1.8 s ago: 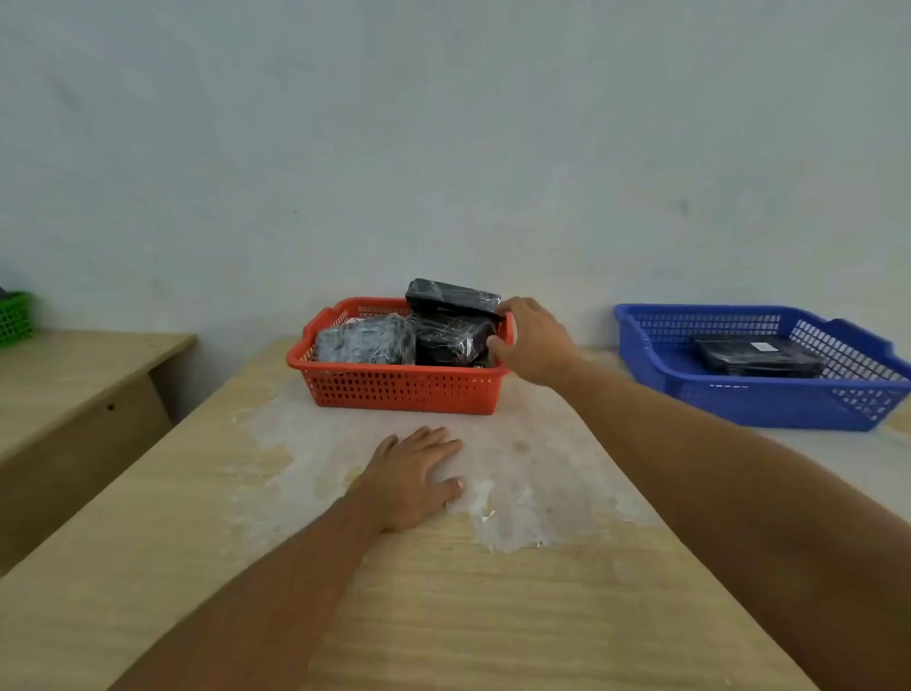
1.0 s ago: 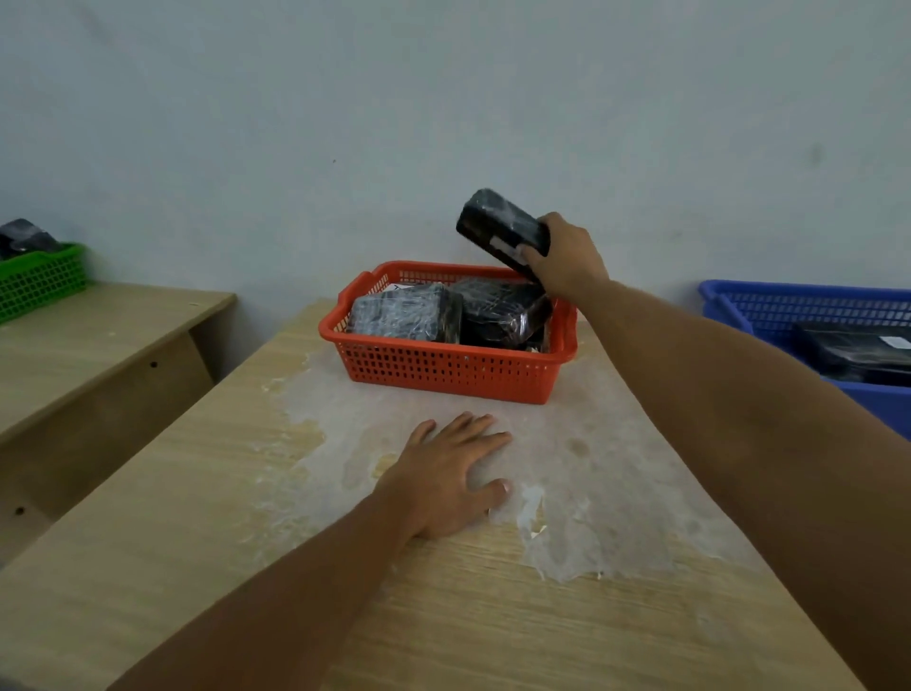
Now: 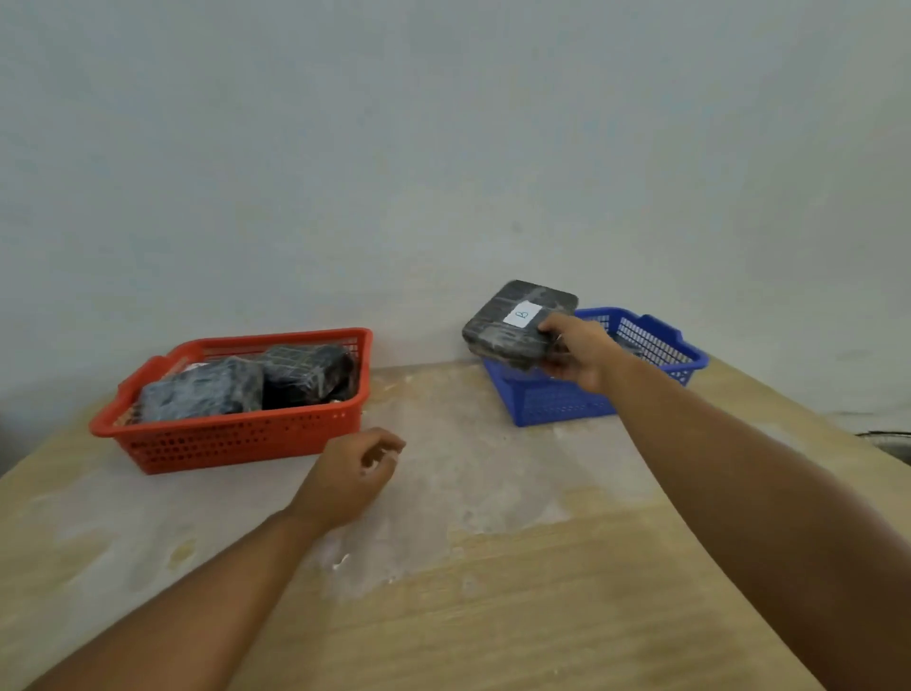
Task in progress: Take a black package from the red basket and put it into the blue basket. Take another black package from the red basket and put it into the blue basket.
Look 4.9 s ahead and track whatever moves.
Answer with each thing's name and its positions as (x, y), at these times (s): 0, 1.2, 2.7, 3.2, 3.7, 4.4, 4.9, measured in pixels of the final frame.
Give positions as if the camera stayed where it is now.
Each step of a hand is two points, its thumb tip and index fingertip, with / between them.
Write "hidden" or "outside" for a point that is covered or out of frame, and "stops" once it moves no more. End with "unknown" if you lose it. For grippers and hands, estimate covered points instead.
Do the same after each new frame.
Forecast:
flat black package labelled B: (520, 322) (595, 368) stops
grey-black wrapped package labelled B: (202, 390) (202, 390) (202, 390) (191, 396) (209, 351) (297, 312) (502, 304)
left hand: (393, 458)/(406, 449) (516, 371)/(491, 338) (259, 375)/(261, 358) (131, 401)/(122, 401) (129, 389)/(126, 394) (148, 394)/(128, 397) (424, 361)/(430, 349)
right hand: (539, 330)/(543, 331) (611, 366)/(595, 356) (401, 373)/(402, 373) (236, 394)/(198, 391) (227, 337)/(230, 327) (310, 307)/(344, 314) (537, 287)/(534, 307)

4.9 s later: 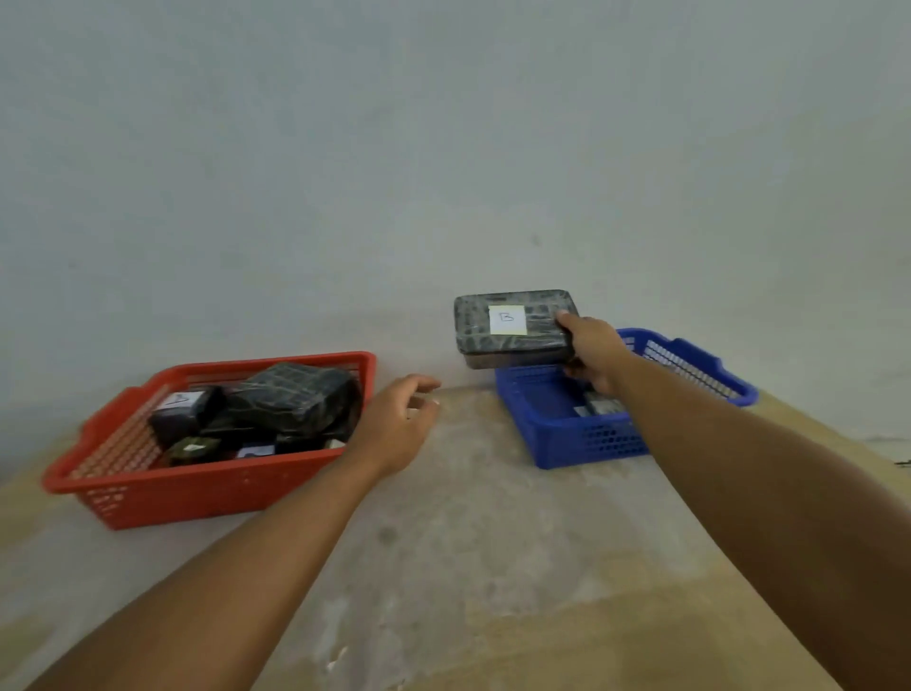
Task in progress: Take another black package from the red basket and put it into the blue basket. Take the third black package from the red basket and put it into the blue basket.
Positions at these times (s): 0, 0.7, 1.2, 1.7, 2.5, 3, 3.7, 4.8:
grey-black wrapped package labelled B: (515, 328) (599, 366) (595, 362) (610, 350) stops
large black wrapped package: (292, 396) (292, 396) (292, 396) (292, 396) (267, 400) (276, 394) (327, 356) (620, 387)
left hand: (432, 401)/(439, 385) (522, 400)/(486, 360) (513, 403)/(485, 364) (479, 392)/(495, 388) (212, 433)/(209, 434) (237, 436)/(206, 483) (248, 464)/(201, 486) (557, 413)/(537, 393)
right hand: (557, 312)/(554, 334) (614, 328)/(631, 319) (611, 370)/(606, 348) (561, 360)/(556, 330) (272, 438)/(285, 382) (293, 428)/(296, 383) (359, 336)/(365, 329) (622, 363)/(653, 392)

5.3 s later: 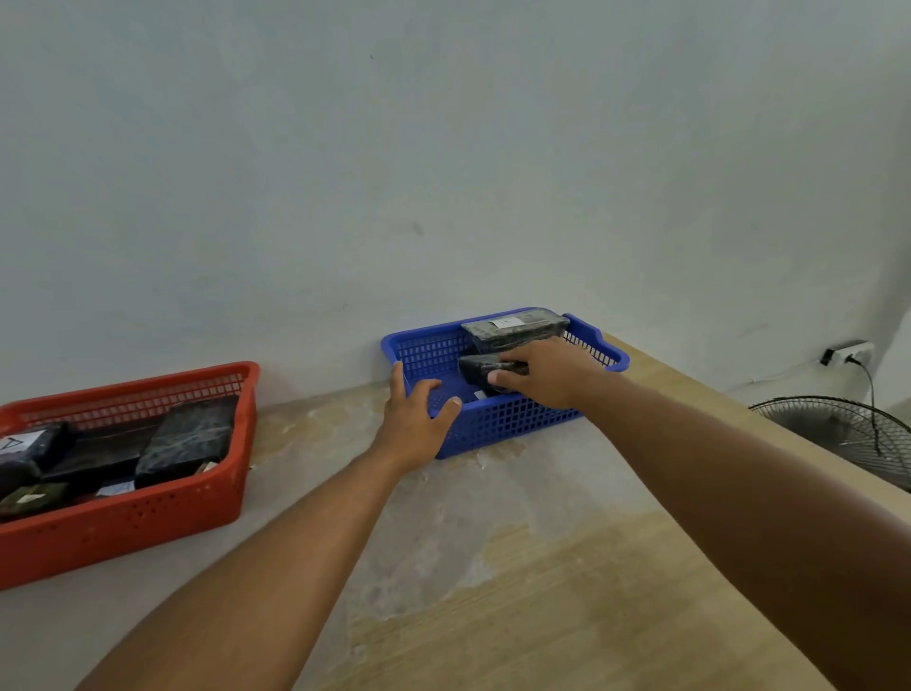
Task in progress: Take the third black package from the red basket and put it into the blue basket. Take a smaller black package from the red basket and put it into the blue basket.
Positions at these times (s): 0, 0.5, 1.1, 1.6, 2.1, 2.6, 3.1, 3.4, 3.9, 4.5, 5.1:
large black wrapped package: (498, 370) (531, 360) (557, 356) stops
large black package labelled A: (186, 440) (186, 440) (186, 440) (189, 435) (178, 392) (174, 374) (203, 413) (193, 436) stops
small black package labelled B: hidden hidden hidden hidden hidden hidden hidden hidden hidden (171, 471) (140, 459)
left hand: (457, 399)/(439, 383) (444, 396)/(426, 376) (59, 472)/(60, 482) (57, 475)/(49, 514) (60, 474)/(46, 518) (53, 475)/(51, 514) (55, 473)/(52, 515) (57, 473)/(52, 514) (73, 465)/(56, 512) (72, 530)/(6, 546) (59, 505)/(1, 547)
right hand: (490, 374)/(504, 372) (489, 376)/(526, 370) (220, 427)/(225, 428) (176, 487)/(143, 466) (159, 356)/(176, 322) (176, 312)/(189, 304) (176, 370)/(190, 346) (166, 416)/(176, 403) (132, 470)/(110, 469) (189, 475)/(155, 494) (147, 462)/(155, 442)

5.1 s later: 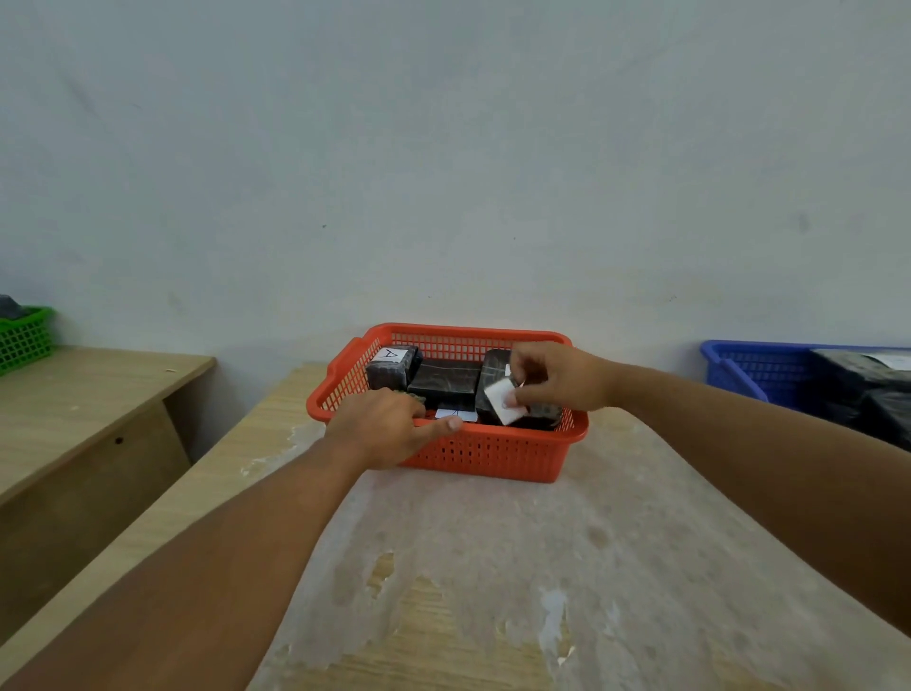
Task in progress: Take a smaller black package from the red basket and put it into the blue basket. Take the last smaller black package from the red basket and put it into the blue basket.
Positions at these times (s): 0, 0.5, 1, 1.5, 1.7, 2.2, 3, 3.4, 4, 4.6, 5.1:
small black package labelled B: (505, 400) (521, 381) (701, 368) (794, 377) (749, 387) (736, 393) hidden hidden hidden hidden hidden
small black package labelled B: hidden hidden hidden hidden hidden hidden hidden hidden (468, 375) (486, 385) (518, 376)
left hand: (458, 420)/(403, 434) (459, 420)/(405, 436) (558, 363)/(553, 382) (771, 401)/(749, 353) (761, 409)/(735, 353) (763, 407)/(731, 352) (423, 385)/(414, 398) (413, 393)/(398, 411) (411, 392)/(393, 421) (413, 390)/(396, 421) (419, 391)/(405, 412)
right hand: (510, 405)/(520, 390) (528, 384)/(504, 364) (723, 349)/(696, 346) (818, 361)/(796, 360) (766, 386)/(758, 383) (751, 394)/(766, 398) (622, 338)/(628, 338) (473, 420)/(436, 421) (454, 396)/(443, 358) (481, 404)/(490, 368) (527, 390)/(525, 366)

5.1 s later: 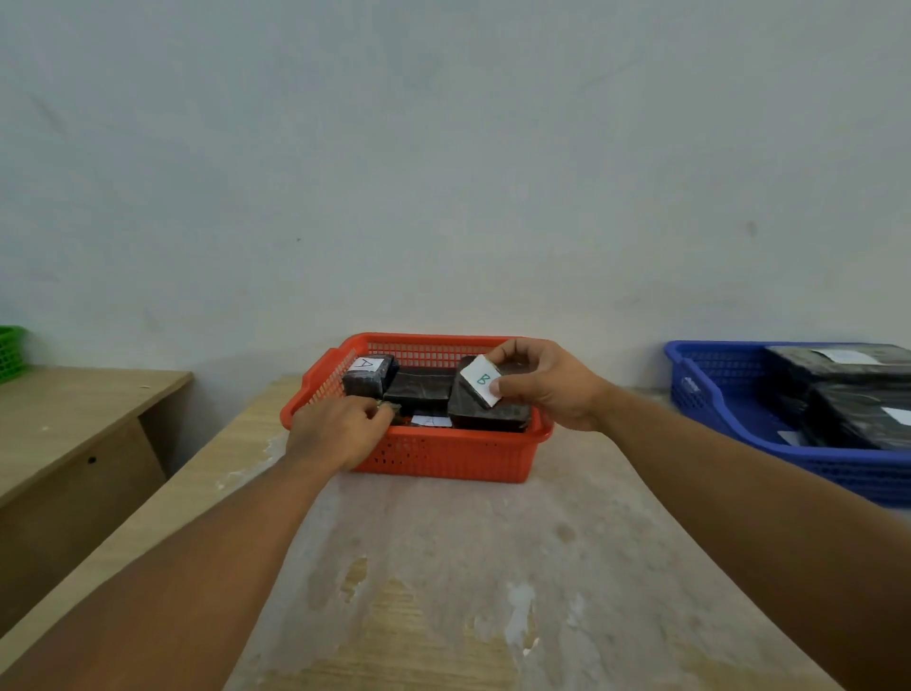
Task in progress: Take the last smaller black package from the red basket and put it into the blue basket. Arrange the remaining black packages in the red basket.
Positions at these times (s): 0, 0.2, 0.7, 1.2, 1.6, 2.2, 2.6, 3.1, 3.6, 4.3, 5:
small black package labelled B: (483, 380) (557, 377) (747, 370) (715, 405) (706, 399) (724, 403) (724, 403) hidden hidden hidden hidden
left hand: (389, 398)/(378, 420) (406, 399)/(405, 408) (727, 394)/(690, 367) (732, 422)/(696, 366) (733, 423)/(694, 365) (658, 403)/(665, 391) (446, 368)/(463, 376) (352, 403)/(341, 432) (341, 398)/(333, 429) (366, 395)/(355, 430) (366, 394)/(350, 434)
right hand: (492, 394)/(490, 371) (562, 377)/(552, 363) (747, 373)/(757, 373) (712, 396)/(731, 394) (706, 407)/(725, 405) (711, 363)/(706, 362) (513, 383)/(508, 375) (475, 397)/(494, 401) (367, 428)/(362, 430) (401, 407)/(417, 385) (421, 393)/(426, 364)

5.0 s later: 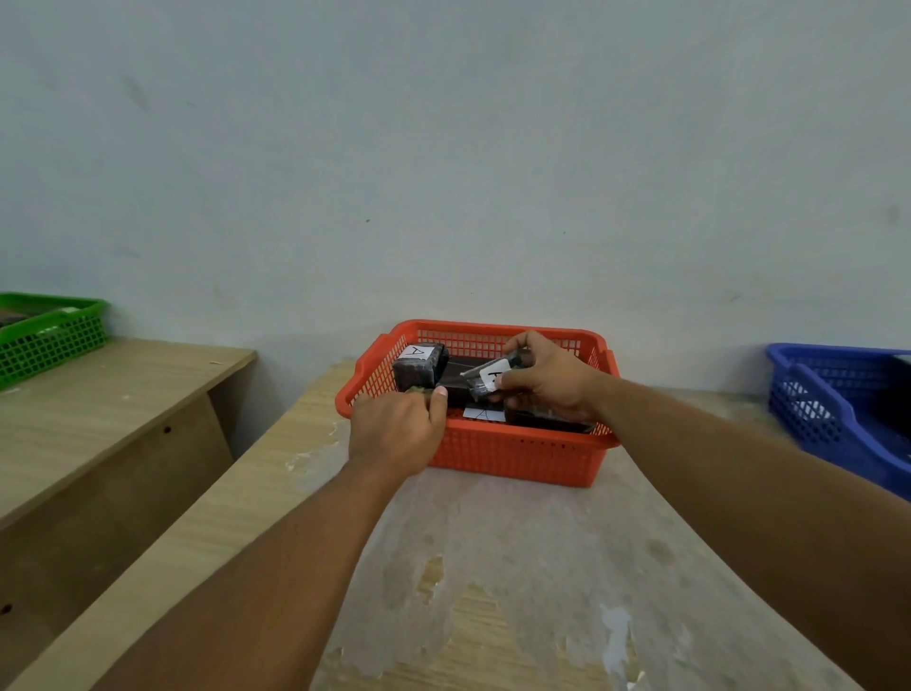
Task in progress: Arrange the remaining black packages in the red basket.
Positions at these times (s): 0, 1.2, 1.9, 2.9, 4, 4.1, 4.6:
square black package labelled A: (460, 375) hidden hidden (468, 381) (481, 345) (479, 352) (472, 390)
left hand: (442, 385)/(422, 424) (378, 367)/(380, 363) (377, 366)/(381, 357) stops
right hand: (499, 386)/(503, 355) (431, 398)/(450, 390) (426, 405)/(423, 370) (473, 405)/(472, 366) (498, 331)/(500, 320) (495, 336)/(496, 325) (458, 392)/(468, 373)

